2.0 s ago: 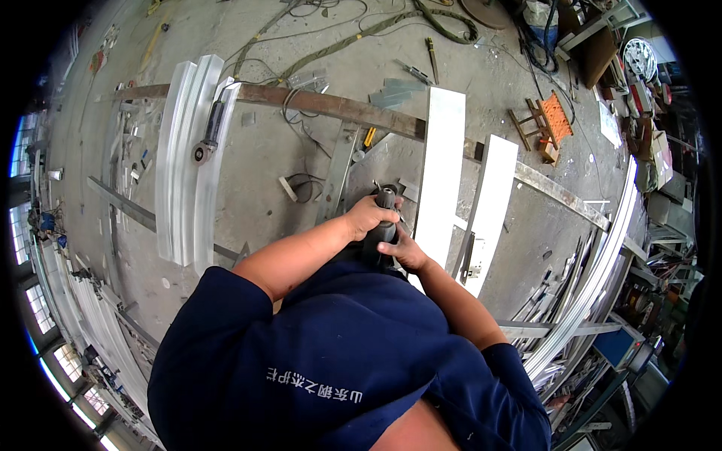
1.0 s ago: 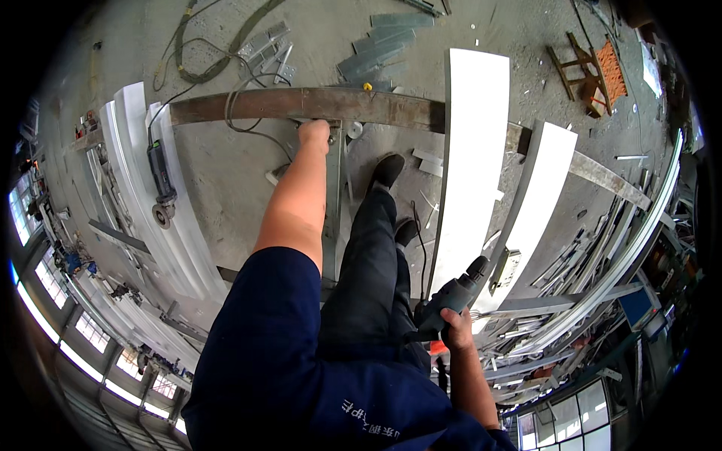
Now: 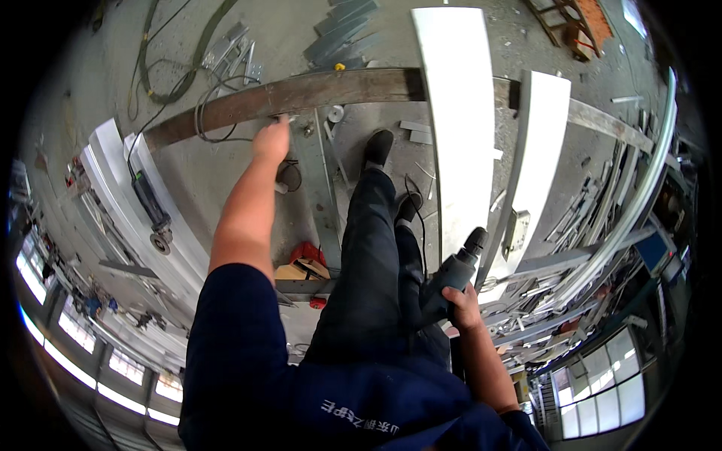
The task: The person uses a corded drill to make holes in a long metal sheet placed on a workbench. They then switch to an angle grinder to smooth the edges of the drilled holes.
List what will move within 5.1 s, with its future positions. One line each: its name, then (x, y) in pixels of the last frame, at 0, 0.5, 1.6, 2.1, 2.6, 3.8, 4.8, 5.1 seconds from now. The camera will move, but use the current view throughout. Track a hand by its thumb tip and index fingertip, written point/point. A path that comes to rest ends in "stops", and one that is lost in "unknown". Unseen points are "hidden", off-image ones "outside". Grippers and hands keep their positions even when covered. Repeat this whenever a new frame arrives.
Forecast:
blue corded drill: (449, 282) (454, 297) (458, 364) (464, 350) (462, 338) (451, 338) (446, 334) (428, 327)
hole saw bit: (289, 118) (453, 258) (499, 389) (502, 355) (500, 320) (500, 309) hidden hidden
left hand: (281, 132)/(283, 122) (451, 302)/(448, 267) (456, 368)/(458, 364) (464, 362)/(467, 345) (468, 345)/(471, 334) (468, 336)/(467, 327) (461, 333)/(474, 317) (457, 320)/(462, 307)
right hand: (446, 290)/(442, 273) (436, 326)/(454, 287) (496, 393)/(500, 384) (502, 359)/(501, 347) (500, 354)/(503, 328) (514, 352)/(496, 329) (480, 326)/(485, 318) (467, 325)/(470, 312)

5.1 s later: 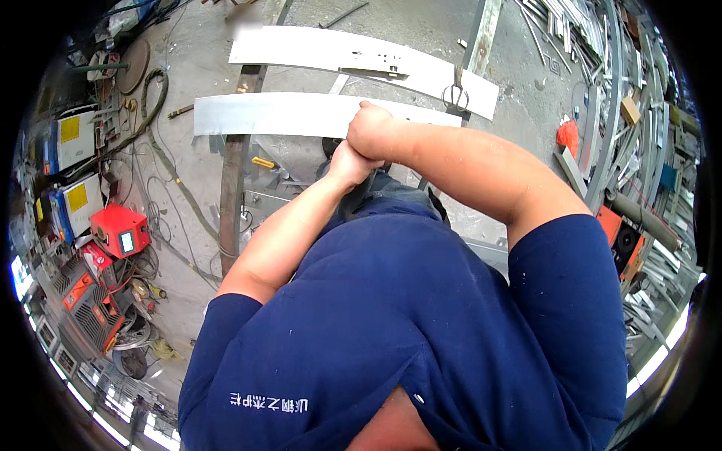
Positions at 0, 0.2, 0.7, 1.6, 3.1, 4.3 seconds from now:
blue corded drill: (357, 192) (353, 176) (334, 140) (371, 168) (474, 190) (429, 163)
left hand: (382, 159)/(375, 149) (362, 136)/(355, 136) (342, 104)/(350, 109) (384, 134)/(379, 130) (303, 219)/(303, 220) (432, 140)/(427, 166)
right hand: (375, 154)/(368, 145) (355, 129)/(340, 111) (391, 153)/(375, 107) (391, 141)/(381, 117) (472, 192)/(470, 186) (444, 189)/(443, 153)

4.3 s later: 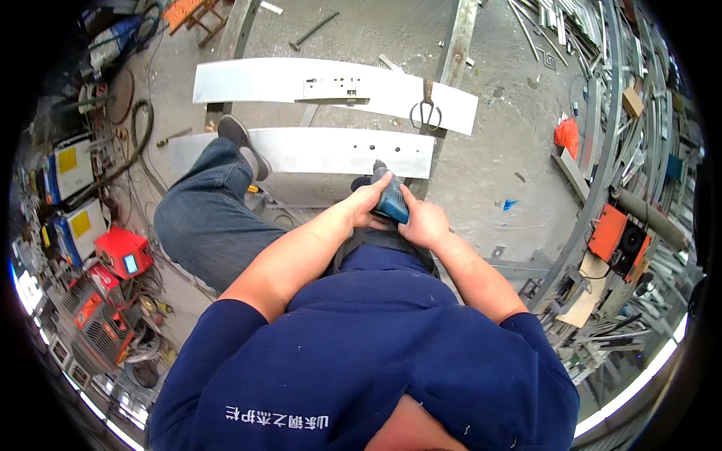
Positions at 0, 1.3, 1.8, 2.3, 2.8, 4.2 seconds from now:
blue corded drill: (389, 197) (384, 184) (364, 171) (325, 180) (346, 168) (339, 174)
hole saw bit: hidden (365, 140) (371, 105) (322, 137) (356, 97) (362, 92)
large metal scissors: (426, 106) (426, 106) (426, 106) (428, 106) (448, 102) (399, 105)
left hand: (390, 173)/(392, 197) (388, 169)/(389, 181) (377, 174)/(370, 152) (336, 208)/(336, 167) (346, 186)/(360, 142) (343, 192)/(359, 148)
right hand: (405, 226)/(404, 185) (407, 221)/(401, 179) (424, 134)/(437, 133) (419, 121)/(429, 123) (425, 127)/(437, 107) (393, 138)/(426, 113)

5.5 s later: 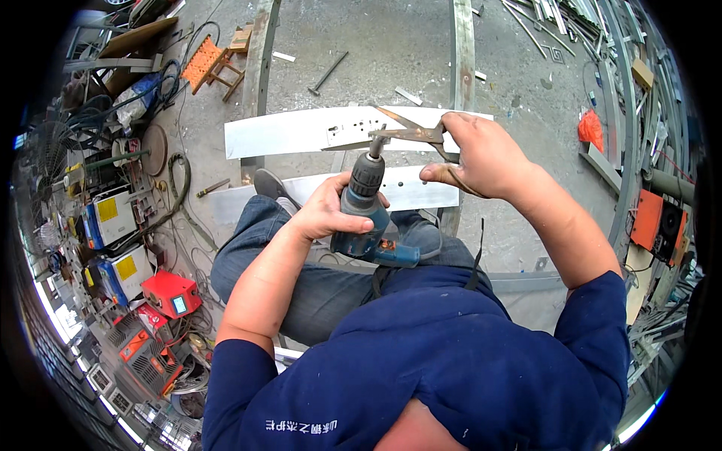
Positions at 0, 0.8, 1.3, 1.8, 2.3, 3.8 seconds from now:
large metal scissors: (426, 135) (430, 148) (417, 143) (423, 146) (412, 141) (417, 139)
right hand: (420, 180)/(448, 135) (418, 185)/(450, 162) (418, 161)/(452, 151) (416, 186)/(447, 157) (413, 177)/(449, 145) (416, 169)/(455, 137)

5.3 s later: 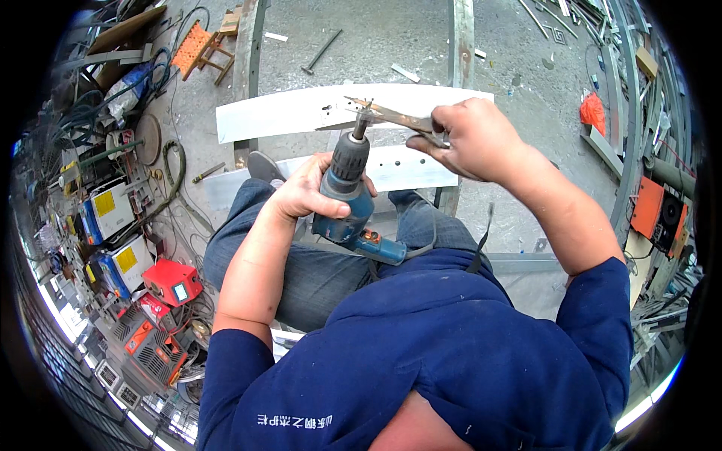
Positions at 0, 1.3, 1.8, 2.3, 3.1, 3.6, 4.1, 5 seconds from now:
blue corded drill: (345, 203) (340, 209) (348, 173) (351, 171) (350, 206) (427, 208) (424, 193) (421, 193)
hole saw bit: (364, 116) (356, 142) (380, 125) (390, 134) (318, 130) (361, 150) (391, 166) (389, 167)
large metal scissors: (413, 123) (422, 113) (449, 116) stops
left hand: (342, 220)/(361, 176) (329, 236)/(356, 193) (363, 197)/(356, 160) (361, 185)/(349, 151) (347, 171)/(342, 173) (422, 187)/(431, 194) (419, 175)/(426, 182) (417, 175)/(424, 183)
right hand: (410, 150)/(444, 136) (406, 156)/(437, 124) (438, 139)/(475, 140) (442, 136)/(460, 128) (423, 143)/(428, 124) (450, 233)/(442, 195) (448, 216)/(434, 180) (444, 213)/(428, 179)

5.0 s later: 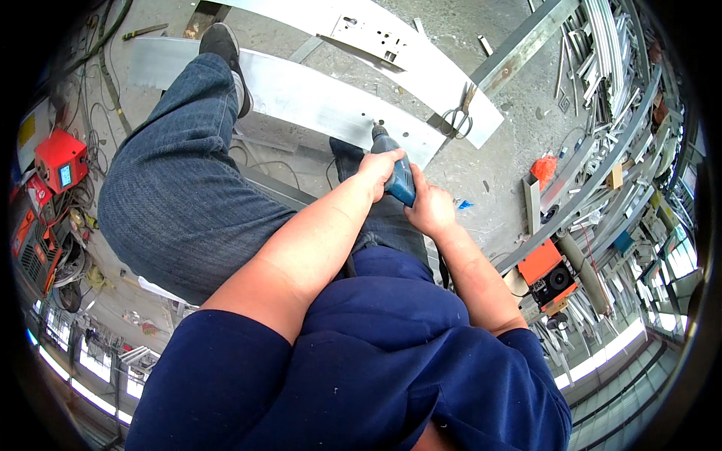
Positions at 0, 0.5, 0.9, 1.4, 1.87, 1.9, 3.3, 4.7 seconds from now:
blue corded drill: (396, 171) (397, 171) (398, 171) (397, 166) (391, 168) (391, 168) (403, 167) (405, 152)
left hand: (401, 150)/(399, 159) (401, 150)/(400, 159) (401, 150)/(400, 160) (407, 142)/(406, 155) (397, 142)/(400, 154) (397, 142)/(399, 154) (407, 145)/(405, 157) (403, 127)/(413, 138)
right hand: (411, 206)/(414, 164) (410, 207)/(416, 165) (414, 207)/(416, 163) (413, 196)/(417, 156) (409, 199)/(412, 158) (409, 200)/(411, 158) (421, 200)/(420, 159) (436, 171)/(421, 136)

